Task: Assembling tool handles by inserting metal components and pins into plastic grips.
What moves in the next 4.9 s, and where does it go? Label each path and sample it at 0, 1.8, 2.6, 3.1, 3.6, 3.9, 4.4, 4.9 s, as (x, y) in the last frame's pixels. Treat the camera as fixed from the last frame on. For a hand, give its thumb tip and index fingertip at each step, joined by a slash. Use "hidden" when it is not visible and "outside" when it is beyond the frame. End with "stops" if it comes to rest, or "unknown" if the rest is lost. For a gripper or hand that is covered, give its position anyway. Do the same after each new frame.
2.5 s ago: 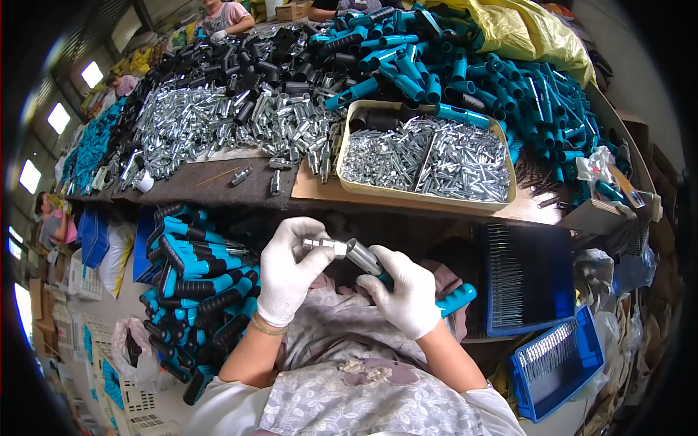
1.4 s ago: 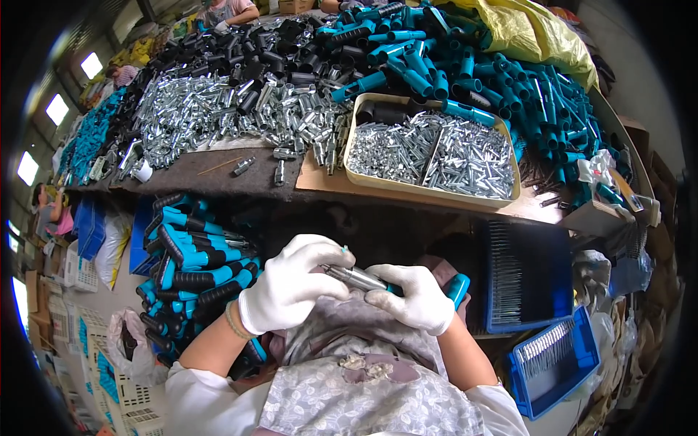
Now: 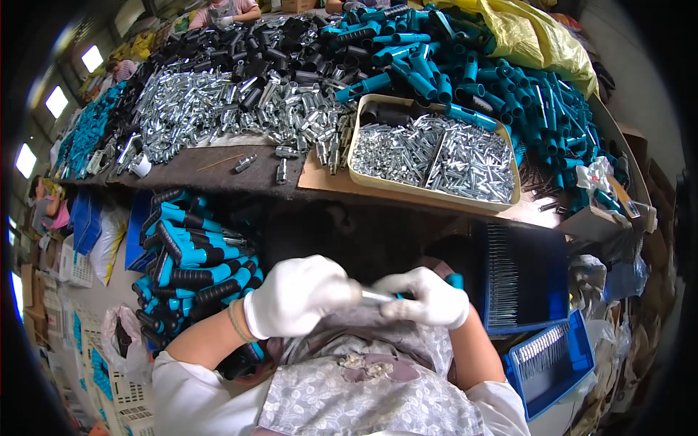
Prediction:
teal and black pistol-grip tool handle: (414, 292) (368, 306) (370, 288) (359, 279) (341, 264) (323, 248) (158, 258) (197, 208)
left hand: (339, 310)/(351, 298) (361, 295)/(357, 274) (375, 283)/(366, 270) (374, 282)/(369, 274) (378, 275)/(374, 269) (307, 274)/(303, 237) (143, 287)/(132, 249) (207, 265)/(198, 240)
right hand: (381, 314)/(371, 298) (375, 291)/(376, 286) (360, 278)/(362, 277) (369, 251)/(367, 248) (376, 243)/(374, 241) (412, 247)/(403, 248) (389, 259)/(383, 260) (373, 263)/(367, 264)

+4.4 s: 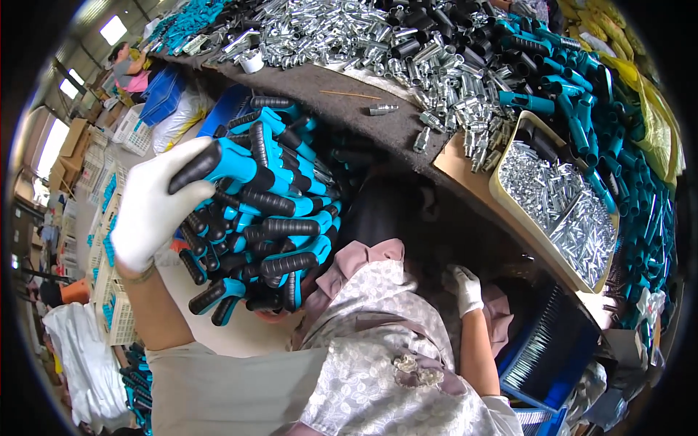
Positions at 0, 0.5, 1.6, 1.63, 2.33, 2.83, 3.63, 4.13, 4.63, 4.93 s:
teal and black pistol-grip tool handle: (234, 163) (301, 128) stops
long slotted silver metal tube: hidden hidden hidden hidden (495, 140) (445, 276) (434, 297) (438, 295) (439, 309) (443, 313)
short silver metal cylinder: hidden hidden (490, 74) (490, 74) (510, 211) hidden hidden hidden hidden hidden
left hand: (206, 192)/(211, 145) (290, 194)/(291, 164) (461, 92)/(466, 85) (462, 91)/(465, 83) (497, 147)/(495, 104) (446, 296)/(455, 281) (440, 319)/(441, 296) (435, 309)/(452, 297) (430, 314)/(449, 305) (434, 320)/(452, 309)
right hand: (456, 267)/(449, 265) (444, 265)/(437, 262) (502, 90)/(506, 89) (501, 87)/(507, 86) (507, 231)/(521, 207) (471, 281)/(485, 270) (494, 371)/(489, 367) (432, 402)/(431, 404) (469, 403)/(466, 398) (514, 435)/(513, 431)

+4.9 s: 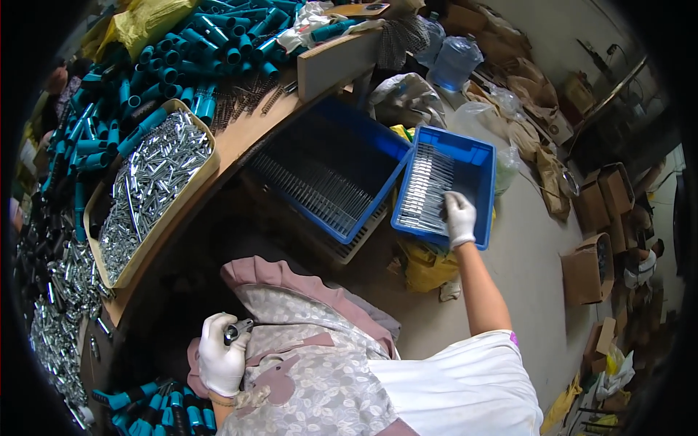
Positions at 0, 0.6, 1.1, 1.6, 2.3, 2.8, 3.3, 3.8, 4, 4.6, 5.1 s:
long slotted silver metal tube: (238, 329) (248, 320) (249, 309) (248, 304) (215, 298) (171, 345) (188, 336) (227, 339) (212, 347) (229, 327) (222, 333)
dark coil spring: hidden hidden hidden hidden hidden (212, 302) (203, 311) (239, 327) (239, 322) (238, 304) (230, 308)
left hand: (246, 337)/(233, 322) (260, 329)/(248, 311) (258, 317)/(249, 301) (257, 312)/(248, 296) (201, 298)/(192, 289) (151, 365)/(143, 344) (188, 357)/(171, 333) (233, 353)/(216, 339) (222, 353)/(208, 337) (229, 340)/(217, 322) (224, 344)/(213, 328)
right hand: (445, 196)/(441, 196) (452, 201)/(456, 201) (448, 197)/(451, 199) (453, 198)/(458, 199) (435, 166)/(430, 164) (223, 283)/(224, 284) (203, 298)/(197, 290) (221, 312)/(233, 323) (276, 213)/(273, 219) (427, 216)/(426, 214) (424, 213)/(426, 210)

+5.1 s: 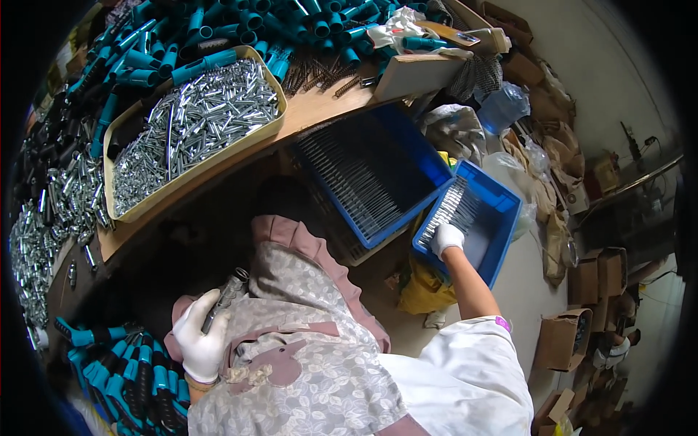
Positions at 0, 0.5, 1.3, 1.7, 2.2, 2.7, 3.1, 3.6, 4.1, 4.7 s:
long slotted silver metal tube: (221, 302) (224, 300) (164, 302) (176, 312) (190, 325) (198, 327) (205, 322) (212, 322) (206, 311) (210, 298)
dark coil spring: (238, 278) (235, 277) (161, 274) (179, 282) (202, 298) (211, 303) (215, 299) (222, 304) (213, 285) (216, 285)
thin steel rod with thick end: hidden (331, 228) (195, 312) (193, 322) (229, 262) (223, 283) (223, 284) (222, 293) hidden hidden
left hand: (220, 313)/(213, 293) (229, 322)/(221, 292) (175, 322)/(160, 300) (191, 333)/(165, 311) (201, 337)/(182, 317) (208, 337)/(191, 318) (212, 333)/(197, 318) (221, 331)/(205, 316) (215, 321)/(198, 307) (212, 317)/(202, 303)
right hand: (437, 239)/(439, 236) (316, 231)/(321, 217) (206, 319)/(192, 303) (204, 314)/(201, 309) (240, 254)/(236, 248) (229, 283)/(224, 277) (227, 290)/(221, 283) (220, 304)/(220, 284) (239, 286)/(222, 273) (232, 287)/(228, 277)

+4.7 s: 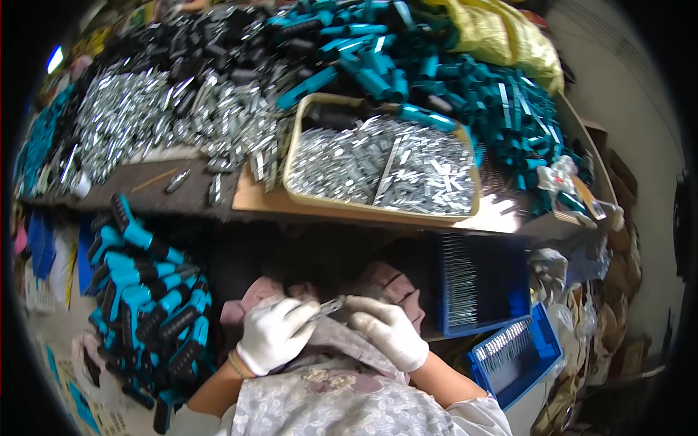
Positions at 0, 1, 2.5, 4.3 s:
long slotted silver metal tube: (324, 310) (312, 310) (296, 349) (330, 312)
teal plastic sleeve with slot: (428, 118) (418, 114) (334, 342) (327, 313)
left hand: (312, 323)/(316, 310) (312, 319)/(310, 302) (314, 364)/(319, 329) (317, 332)/(317, 303)
right hand: (356, 316)/(346, 301) (418, 123)/(422, 113) (341, 346)/(331, 312) (408, 234)/(406, 227)

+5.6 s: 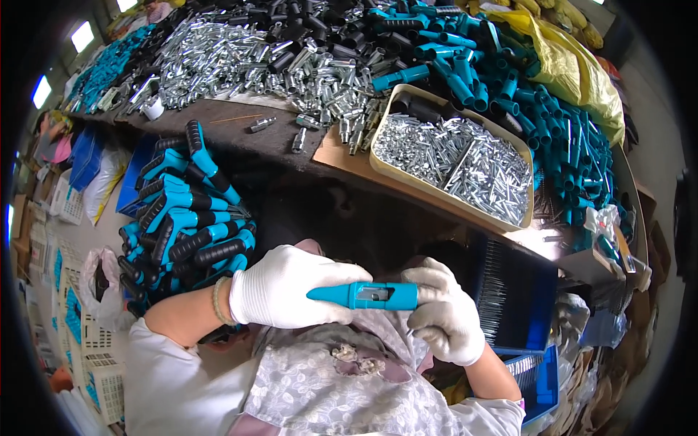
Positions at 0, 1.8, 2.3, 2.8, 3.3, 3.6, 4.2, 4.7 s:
long slotted silver metal tube: (371, 294) (366, 263) (368, 266) (375, 271) (364, 253) stops
teal plastic sleeve with slot: (365, 295) (362, 264) (366, 263) (367, 270) (359, 251) stops
left hand: (350, 310)/(367, 277) (332, 280)/(356, 244) (324, 279)/(358, 237) (339, 299)/(368, 251) (327, 271)/(357, 233) (321, 263)/(354, 230) (333, 266)/(356, 230) (332, 271)/(352, 233)
right hand: (409, 337)/(409, 328) (397, 308)/(395, 307) (446, 303)/(428, 299) (410, 318)/(413, 312) (422, 262)/(395, 241) (403, 254)/(380, 234) (410, 245)/(392, 238) (414, 248)/(391, 239)

